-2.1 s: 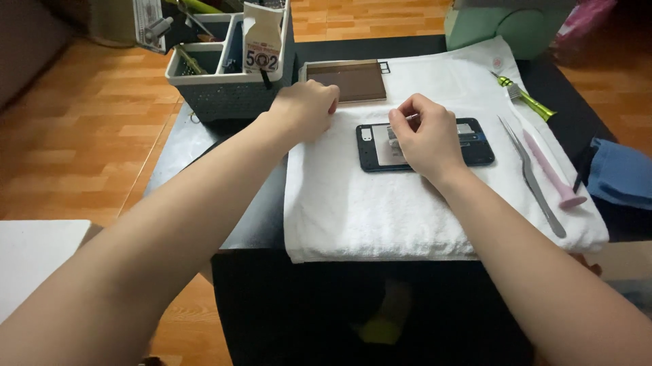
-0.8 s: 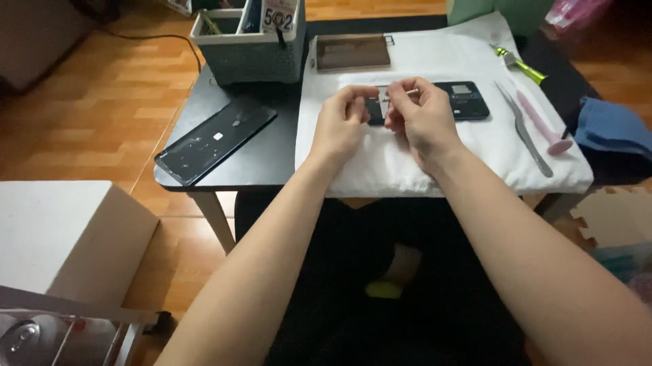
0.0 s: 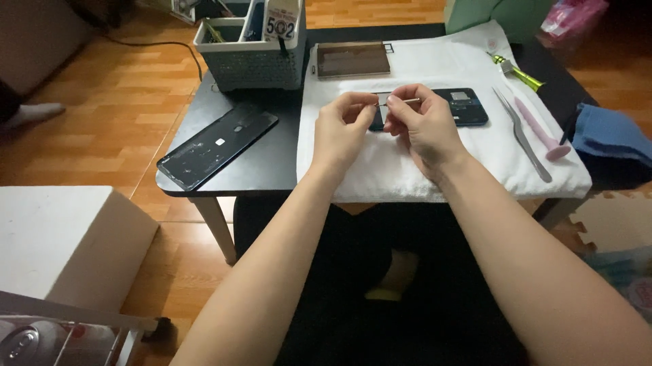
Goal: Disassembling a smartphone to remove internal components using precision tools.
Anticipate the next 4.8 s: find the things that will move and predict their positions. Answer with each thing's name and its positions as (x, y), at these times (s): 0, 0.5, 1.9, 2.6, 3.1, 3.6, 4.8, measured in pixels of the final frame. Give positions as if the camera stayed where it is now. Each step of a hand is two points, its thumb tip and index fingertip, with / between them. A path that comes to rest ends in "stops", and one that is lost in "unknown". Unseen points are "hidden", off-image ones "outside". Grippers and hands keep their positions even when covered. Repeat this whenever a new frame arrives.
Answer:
small silver precision screwdriver: (401, 102) (399, 106) (393, 104) (393, 105) (392, 102) (392, 102) (383, 98)
left hand: (372, 105)/(378, 95) (373, 110)/(375, 96) (365, 104)/(363, 95) (369, 110)/(365, 101) (365, 107)/(358, 96) (365, 107)/(360, 98) (363, 121)/(362, 104)
right hand: (388, 98)/(388, 98) (389, 88)/(387, 106) (383, 85)/(381, 110) (380, 91)/(378, 109) (389, 83)/(381, 113) (384, 87)/(380, 104) (373, 106)/(375, 108)

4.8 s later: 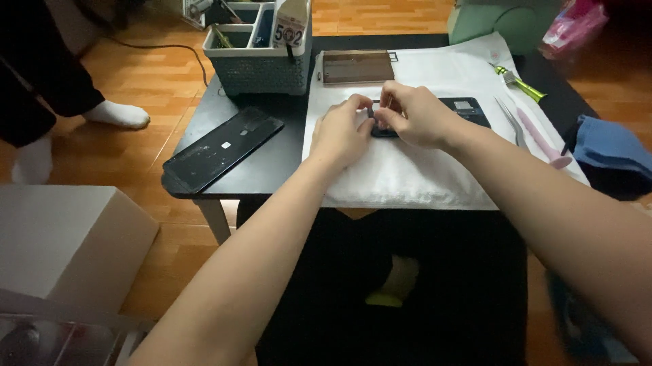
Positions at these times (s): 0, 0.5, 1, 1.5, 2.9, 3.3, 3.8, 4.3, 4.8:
small silver precision screwdriver: (388, 105) (383, 106) (384, 105) (384, 106) (381, 110) (376, 111) (371, 111) (372, 108) hidden
left hand: (367, 126)/(367, 110) (367, 124)/(368, 109) (369, 122)/(369, 111) (368, 123)/(370, 110) (382, 124)/(382, 127) (352, 122)/(370, 107) stops
right hand: (378, 112)/(380, 114) (375, 114)/(378, 115) (375, 111)/(377, 116) (373, 117)/(382, 119) (384, 115)/(384, 115) (374, 112)/(387, 125) (370, 123)/(394, 130) (383, 117)/(387, 116) (373, 110)/(387, 121)

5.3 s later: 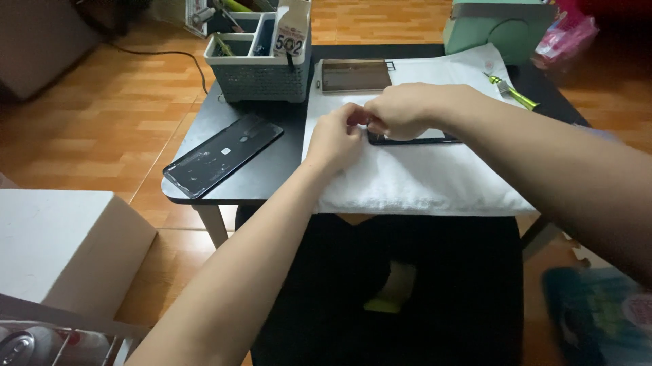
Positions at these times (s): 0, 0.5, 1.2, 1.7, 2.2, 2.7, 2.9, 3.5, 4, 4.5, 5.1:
small silver precision screwdriver: hidden hidden (426, 102) (430, 102) (431, 103) (430, 103) (431, 103) (431, 102) (431, 102) (429, 104) (399, 95)
left hand: (354, 129)/(368, 117) (357, 127)/(367, 116) (330, 97)/(327, 89) (325, 98)/(324, 89) (316, 107)/(324, 86) (315, 99)/(320, 87) (322, 96)/(319, 90) (325, 92)/(331, 80) (320, 98)/(327, 88) (320, 95)/(323, 82) (369, 100)/(361, 90)
right hand: (371, 124)/(380, 127) (371, 122)/(391, 133) (410, 101)/(411, 115) (414, 99)/(411, 112) (416, 99)/(412, 113) (415, 99)/(412, 114) (415, 99)/(412, 114) (414, 98)/(418, 113) (413, 97)/(418, 113) (414, 99)/(411, 112) (393, 82)/(390, 97)

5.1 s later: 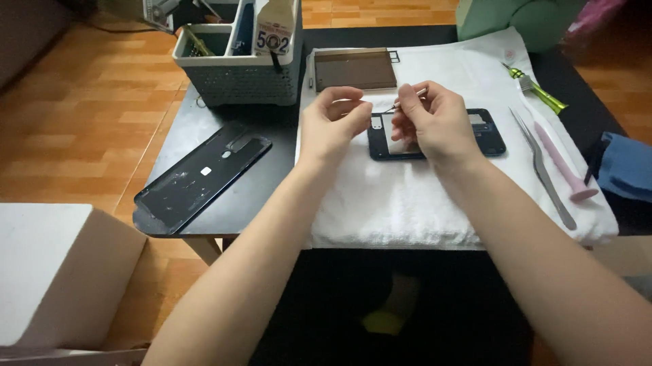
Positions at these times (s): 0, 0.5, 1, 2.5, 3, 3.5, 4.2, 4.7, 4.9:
small silver precision screwdriver: (405, 101) (398, 99) (398, 99) (385, 101) (385, 98) (384, 127) (427, 103) (533, 99) (501, 101)
left hand: (370, 107)/(361, 93) (374, 118)/(369, 105) (373, 118)/(371, 111) (359, 108)/(360, 106) (364, 109)/(354, 99) (345, 123)/(354, 108) (359, 136)/(361, 109) (407, 149)/(384, 90) (396, 150)/(373, 86)
right hand: (399, 85)/(394, 102) (390, 81)/(386, 105) (390, 82)/(387, 104) (376, 92)/(370, 108) (374, 93)/(371, 102) (376, 130)/(377, 133) (421, 102)/(420, 109) (529, 90)/(529, 98) (495, 99)/(491, 107)

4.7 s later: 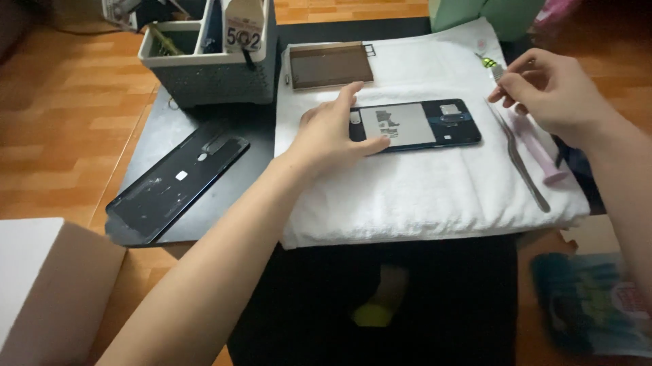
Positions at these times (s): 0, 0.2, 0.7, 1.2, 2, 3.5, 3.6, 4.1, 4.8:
small silver precision screwdriver: (505, 86) (475, 90) (373, 83) (358, 89) (358, 89) (356, 96) stops
left hand: (387, 142)/(361, 84) (376, 143)/(350, 80) (325, 122)/(351, 115) (317, 115)/(331, 103) (321, 117)/(329, 107) (324, 122)/(329, 105) (325, 122)/(330, 105) (321, 121)/(330, 108) (318, 116)/(319, 108)
right hand: (501, 79)/(502, 86) (469, 89)/(466, 97) (365, 83)/(369, 89) (354, 91)/(356, 98) (350, 81)/(364, 89) (360, 92)/(359, 93) (358, 95)/(364, 100) (374, 90)/(361, 96) (346, 97)/(371, 104)

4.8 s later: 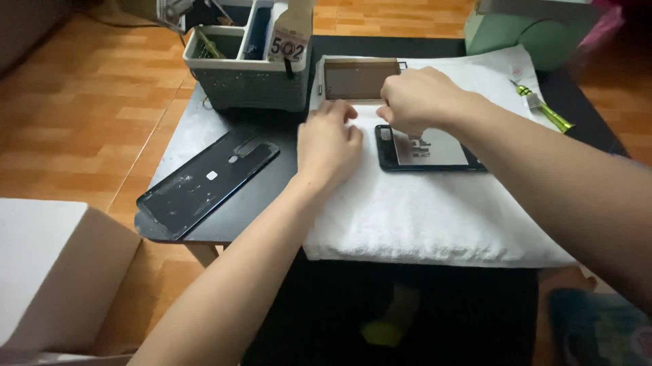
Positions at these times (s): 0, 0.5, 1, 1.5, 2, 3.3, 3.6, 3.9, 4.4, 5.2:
small silver precision screwdriver: (390, 113) (403, 115) (442, 115) (440, 118) (442, 120) (438, 121) (439, 121) (438, 121) (438, 122) (466, 90)
left hand: (353, 127)/(353, 118) (323, 112)/(328, 87) (318, 116)/(329, 100) (325, 98)/(322, 95) (327, 93)/(325, 88) (337, 106)/(329, 91) (332, 103)/(333, 92) (334, 99)/(336, 93) (335, 94)/(335, 91) (406, 100)/(412, 104)
right hand: (382, 110)/(407, 119) (403, 105)/(415, 121) (426, 109)/(430, 125) (424, 111)/(427, 128) (425, 113)/(428, 129) (424, 113)/(427, 131) (424, 114)/(426, 132) (425, 114)/(427, 132) (424, 114)/(425, 130) (471, 65)/(467, 96)

